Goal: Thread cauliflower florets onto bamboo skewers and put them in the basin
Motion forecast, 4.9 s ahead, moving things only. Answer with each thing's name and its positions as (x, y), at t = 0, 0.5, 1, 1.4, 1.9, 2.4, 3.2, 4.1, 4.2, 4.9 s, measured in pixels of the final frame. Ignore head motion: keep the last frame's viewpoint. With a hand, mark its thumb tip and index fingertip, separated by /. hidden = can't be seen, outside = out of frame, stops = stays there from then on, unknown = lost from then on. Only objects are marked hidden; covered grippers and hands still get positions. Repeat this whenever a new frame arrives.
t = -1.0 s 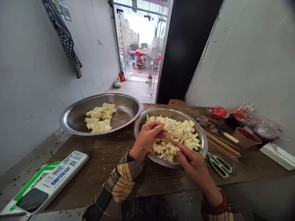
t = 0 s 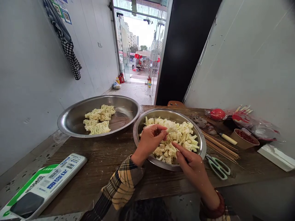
bamboo skewer: (177, 150) (176, 149) (176, 148) (177, 148) (178, 150) (181, 149) (180, 146) (193, 144) (193, 143) (184, 152)
small cauliflower floret: (169, 128) (167, 129) (167, 130) (168, 132) (170, 135) (179, 139) (183, 140) (193, 136) (192, 136) (182, 143)
long-stemmed cauliflower floret: hidden hidden hidden hidden hidden hidden hidden (175, 140) (171, 137) (169, 131)
left hand: (168, 132)/(167, 131) (169, 131)/(168, 137) (168, 132)/(166, 141) (169, 135)/(165, 143) (172, 137)/(165, 146) (178, 140)/(175, 147) (179, 139)/(175, 151) (180, 146)/(179, 149) (176, 139)/(175, 142) (168, 134)/(163, 131)
right hand: (178, 153)/(172, 143) (179, 153)/(172, 144) (179, 155)/(172, 145) (180, 155)/(173, 147) (180, 155)/(174, 148) (181, 151)/(176, 148) (182, 152)/(175, 150) (198, 146)/(188, 139) (198, 147)/(188, 140) (185, 155)/(177, 150)

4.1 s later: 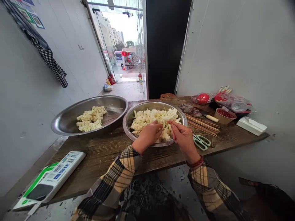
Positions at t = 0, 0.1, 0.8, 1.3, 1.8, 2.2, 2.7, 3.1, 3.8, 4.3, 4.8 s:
bamboo skewer: (170, 125) (169, 124) (163, 133) (163, 133) (163, 132) (164, 130) (165, 127) (164, 130) (163, 131) (163, 130) (163, 128)
small cauliflower floret: (169, 118) (168, 118) (161, 125) (160, 126) (162, 125) (163, 124) (165, 123) stops
long-stemmed cauliflower floret: (159, 126) (154, 124) (148, 118) (146, 118) (150, 147) (150, 215) (152, 196) (155, 198) (139, 121) (150, 111) (147, 110)
left hand: (161, 129)/(162, 132) (156, 124)/(156, 127) (146, 120)/(143, 119) (149, 120)/(144, 115) (152, 119)/(154, 123) (148, 122)/(150, 124) (150, 207)/(155, 207) (150, 206)/(156, 204) (138, 123)/(140, 117) (149, 114)/(151, 110) (147, 113)/(150, 109)
right hand: (171, 125)/(167, 122) (171, 126)/(166, 123) (163, 134)/(158, 132) (162, 136)/(158, 133) (164, 134)/(160, 131) (167, 133)/(163, 130) (168, 132)/(163, 129) (167, 132)/(162, 129) (164, 132)/(160, 130) stops

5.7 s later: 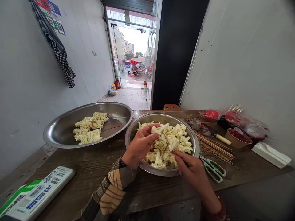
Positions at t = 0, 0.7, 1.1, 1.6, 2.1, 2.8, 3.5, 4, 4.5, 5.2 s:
long-stemmed cauliflower floret: (159, 130) (157, 129) (158, 129) (159, 131) (158, 131) (159, 129) (160, 130) (162, 132) (163, 132) (165, 134)
left hand: (159, 134)/(160, 125) (156, 132)/(156, 123) (156, 132)/(157, 125) (159, 136)/(159, 127) (159, 133)/(159, 126) (157, 131)/(157, 127) (157, 130)/(156, 127) (160, 133)/(159, 129) (161, 135)/(157, 130) (164, 139)/(160, 135)

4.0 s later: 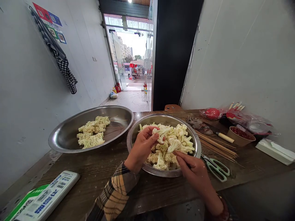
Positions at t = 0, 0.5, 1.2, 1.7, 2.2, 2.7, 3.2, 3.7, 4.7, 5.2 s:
bamboo skewer: (176, 153) (176, 154) (176, 154) (177, 153) (175, 153) (175, 155) (180, 158) (182, 152) (187, 144) (187, 144)
small cauliflower floret: (174, 145) (175, 145) (175, 145) (176, 145) (174, 144) (175, 147) (181, 148) (183, 144) (185, 139) (185, 139)
long-stemmed cauliflower floret: (162, 133) (163, 134) (165, 135) (170, 142) (171, 143) (172, 146) (180, 148) (180, 143) (182, 136) (182, 136)
left hand: (160, 134)/(159, 130) (162, 136)/(158, 132) (165, 140)/(160, 136) (169, 145)/(166, 140) (168, 139)/(166, 140) (174, 145)/(167, 142) (182, 148)/(172, 144) (184, 144)/(174, 140) (166, 151)/(160, 154) (164, 159)/(164, 155)
right hand: (178, 158)/(171, 153) (178, 159)/(172, 152) (178, 158)/(172, 153) (178, 156)/(172, 153) (176, 156)/(171, 153) (177, 159)/(170, 155) (183, 164)/(174, 157) (185, 158)/(176, 152) (193, 145)/(183, 142) (191, 146)/(182, 143)

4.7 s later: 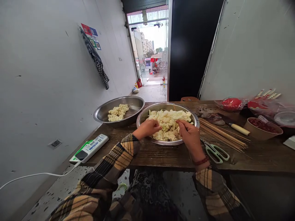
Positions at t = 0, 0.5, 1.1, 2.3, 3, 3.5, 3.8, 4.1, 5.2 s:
bamboo skewer: (177, 122) (178, 123) (177, 124) (170, 128) stops
small cauliflower floret: (176, 118) (177, 119) (176, 119) (169, 125) stops
long-stemmed cauliflower floret: (173, 116) (174, 116) (174, 117) (166, 123) stops
pale cauliflower floret: hidden (160, 130) (161, 115) (158, 113) (158, 112) (157, 113) (158, 114) stops
left hand: (162, 128)/(158, 130) (160, 134)/(161, 132) (158, 114)/(156, 114) (155, 114)/(153, 114) (154, 113)/(152, 115) (156, 115)/(154, 116) (157, 116)/(155, 117) (156, 116)/(156, 117) (155, 118)/(154, 125)
right hand: (180, 123)/(175, 122) (179, 124)/(175, 122) (178, 125)/(174, 124) (170, 130)/(167, 130) stops

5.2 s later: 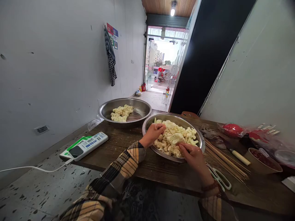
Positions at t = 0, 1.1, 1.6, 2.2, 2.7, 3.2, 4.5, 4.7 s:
small cauliflower floret: (178, 140) (178, 139) (180, 138) (181, 136) stops
long-stemmed cauliflower floret: (176, 137) (176, 137) (177, 136) (179, 132) stops
pale cauliflower floret: (169, 126) (171, 127) (174, 129) (175, 129) (177, 127) (176, 127) (178, 128) (180, 128)
left hand: (167, 127)/(164, 134) (170, 129)/(164, 135) (174, 131)/(168, 137) (175, 125)/(178, 130) (178, 130)/(178, 127) (180, 136)/(177, 127) (177, 126)/(178, 130) (179, 128)/(179, 133)

